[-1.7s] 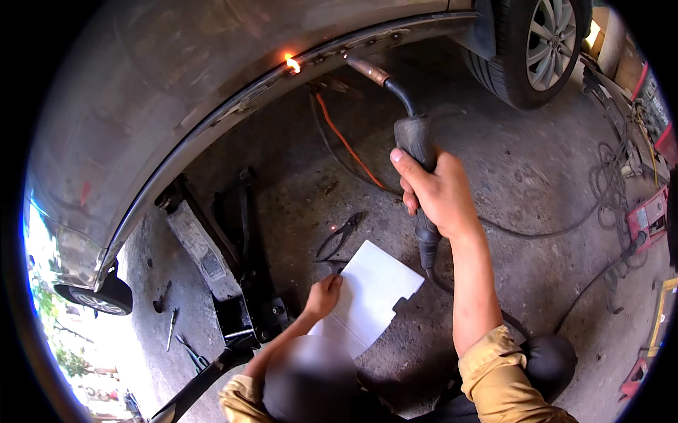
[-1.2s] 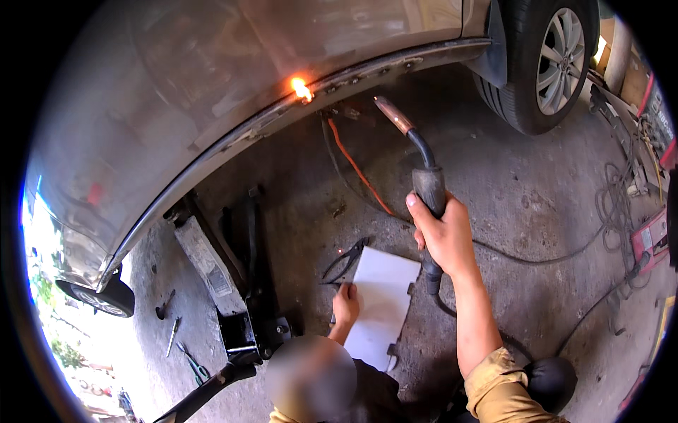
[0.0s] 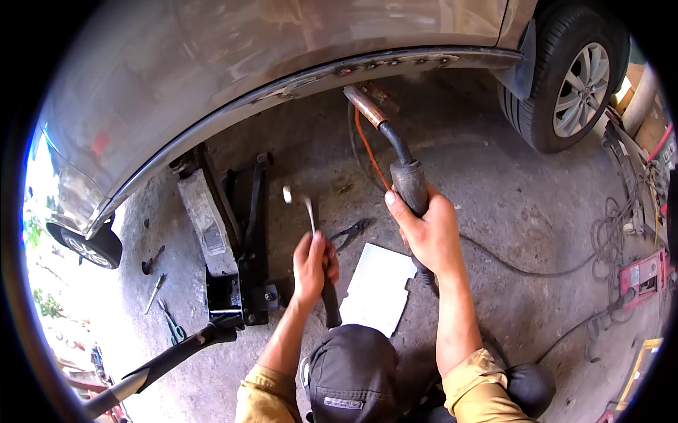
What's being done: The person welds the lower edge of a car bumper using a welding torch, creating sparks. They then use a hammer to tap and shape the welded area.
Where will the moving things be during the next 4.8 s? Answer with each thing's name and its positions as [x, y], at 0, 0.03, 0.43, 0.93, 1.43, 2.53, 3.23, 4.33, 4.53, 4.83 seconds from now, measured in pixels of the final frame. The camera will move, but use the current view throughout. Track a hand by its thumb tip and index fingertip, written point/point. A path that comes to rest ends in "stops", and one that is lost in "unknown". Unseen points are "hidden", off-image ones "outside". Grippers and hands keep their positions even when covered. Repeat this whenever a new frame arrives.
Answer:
MIG welding torch: [410, 184] [411, 186] [383, 175] [363, 162] [353, 162] [377, 160] [356, 159] [353, 155] [350, 157] [347, 156]
black-handled hammer: [321, 255] [322, 247] [314, 186] [317, 179] [306, 179] [325, 194] [314, 188] [308, 191] [307, 191] [302, 195]
left hand: [318, 243]/[327, 257] [316, 229]/[328, 243] [307, 150]/[325, 165] [309, 136]/[325, 151] [306, 137]/[319, 151] [329, 152]/[325, 154] [322, 155]/[319, 157] stops
right hand: [390, 196]/[399, 201] [388, 196]/[398, 201] [367, 187]/[382, 190] [351, 176]/[366, 176] [344, 176]/[361, 174] [367, 173]/[381, 177] [349, 174]/[367, 172] [345, 168]/[363, 171] [342, 171]/[361, 173] [340, 171]/[359, 173]

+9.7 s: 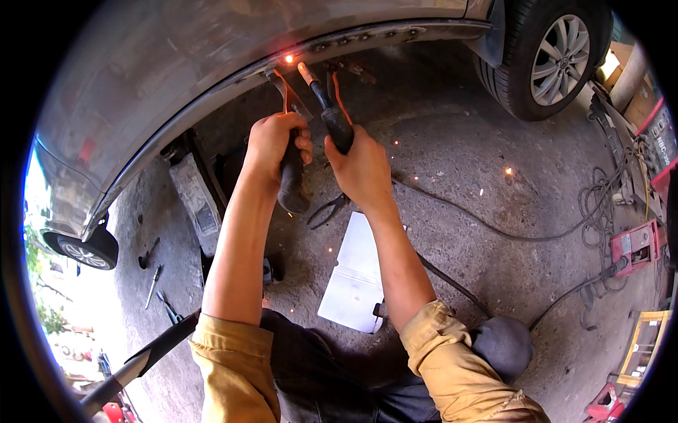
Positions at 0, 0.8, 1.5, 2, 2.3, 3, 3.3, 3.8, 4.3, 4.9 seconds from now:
MIG welding torch: [338, 127] [344, 124] [320, 123] [318, 122] [319, 123] stops
black-handled hammer: [290, 139] [281, 144] [276, 149] stops
left hand: [304, 118]/[300, 122] [295, 129]/[292, 128] [290, 134]/[288, 131] [289, 133]/[286, 130] [288, 136]/[286, 136] [286, 135]/[284, 136] stops
right hand: [329, 140]/[348, 142] [334, 138]/[351, 140] [317, 140]/[334, 142] [314, 139]/[330, 140] [313, 137]/[330, 139] [316, 141]/[334, 145] [318, 140]/[334, 143] [312, 138]/[330, 141] stops

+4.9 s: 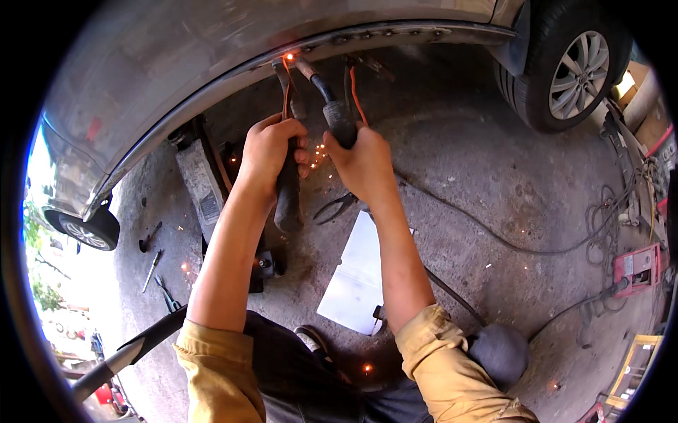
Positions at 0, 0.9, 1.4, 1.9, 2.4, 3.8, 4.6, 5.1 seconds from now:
MIG welding torch: [340, 123] [338, 134] [327, 125] [324, 127] [323, 125] [333, 129] [325, 124] [322, 122]
black-handled hammer: [287, 143] [269, 179] [264, 166] [272, 164] [274, 162] [278, 164] [288, 164] [289, 164]
left hand: [304, 124]/[301, 127] [264, 160]/[279, 174] [251, 141]/[278, 148] [264, 141]/[286, 146] [266, 137]/[289, 142] [270, 141]/[289, 145] [280, 143]/[296, 147] [279, 141]/[298, 147]
right hand: [329, 136]/[344, 138] [327, 144]/[342, 147] [318, 137]/[336, 142] [315, 137]/[333, 143] [315, 138]/[333, 146] [315, 136]/[334, 150] [307, 132]/[331, 143] [305, 131]/[328, 144]

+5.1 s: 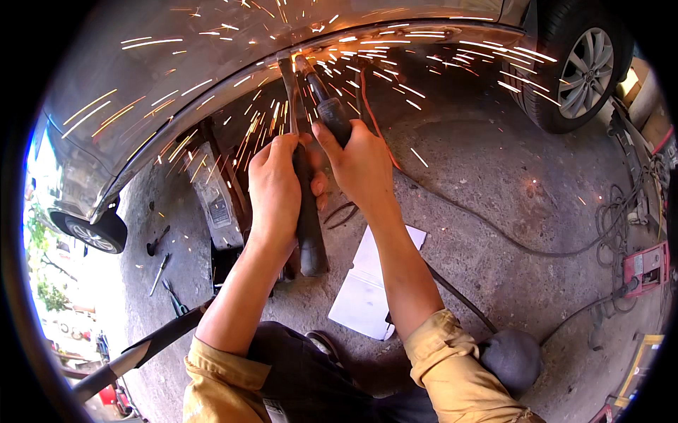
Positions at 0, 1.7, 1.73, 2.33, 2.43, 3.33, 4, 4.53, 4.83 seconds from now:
MIG welding torch: [335, 119] [355, 127] [358, 127] [413, 117] [414, 116] [456, 116] [463, 108] [436, 100] [433, 98]
black-handled hammer: [301, 160] [312, 161] [311, 163] [333, 141] [334, 131] [373, 139] [405, 114] [393, 116] [404, 106]
left hand: [291, 136]/[311, 143] [308, 140]/[320, 149] [309, 142]/[319, 152] [331, 119]/[341, 130] [335, 109]/[343, 119] [375, 114]/[379, 125] [411, 96]/[414, 112] [402, 89]/[405, 106] [412, 81]/[416, 96]
right hand: [317, 128]/[341, 141] [339, 127]/[357, 144] [343, 127]/[359, 144] [404, 110]/[408, 129] [405, 111]/[407, 132] [455, 108]/[443, 129] [467, 99]/[446, 122] [433, 92]/[424, 122] [428, 92]/[424, 123]

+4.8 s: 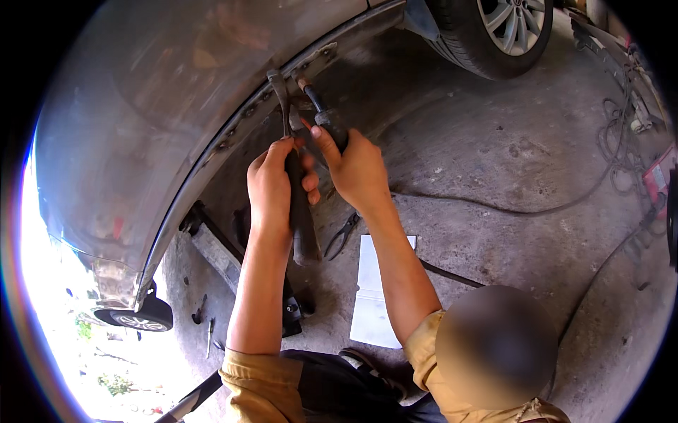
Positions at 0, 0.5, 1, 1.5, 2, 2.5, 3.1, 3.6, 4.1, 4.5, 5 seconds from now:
MIG welding torch: [332, 129] [345, 130] [347, 131] [344, 128] [342, 127] [343, 129] [347, 129] [334, 131] [368, 126] [390, 116] [358, 112]
black-handled hammer: [292, 162] [294, 152] [297, 150] [301, 151] [301, 150] [298, 151] [290, 150] [296, 150] [306, 147] [313, 138] [326, 127]
left hand: [288, 138]/[302, 145] [286, 128]/[300, 136] [290, 125]/[305, 127] [297, 127]/[314, 133] [297, 125]/[310, 134] [291, 125]/[305, 130] [283, 125]/[295, 129] [289, 127]/[303, 131] [302, 123]/[315, 129] [310, 114]/[321, 122] [323, 106]/[334, 117]
right hand: [317, 131]/[339, 153] [326, 129]/[349, 155] [333, 129]/[347, 159] [329, 128]/[345, 156] [329, 125]/[343, 157] [328, 127]/[344, 156] [332, 125]/[349, 158] [319, 132]/[338, 157] [351, 122]/[363, 150] [378, 109]/[380, 140] [346, 110]/[346, 133]

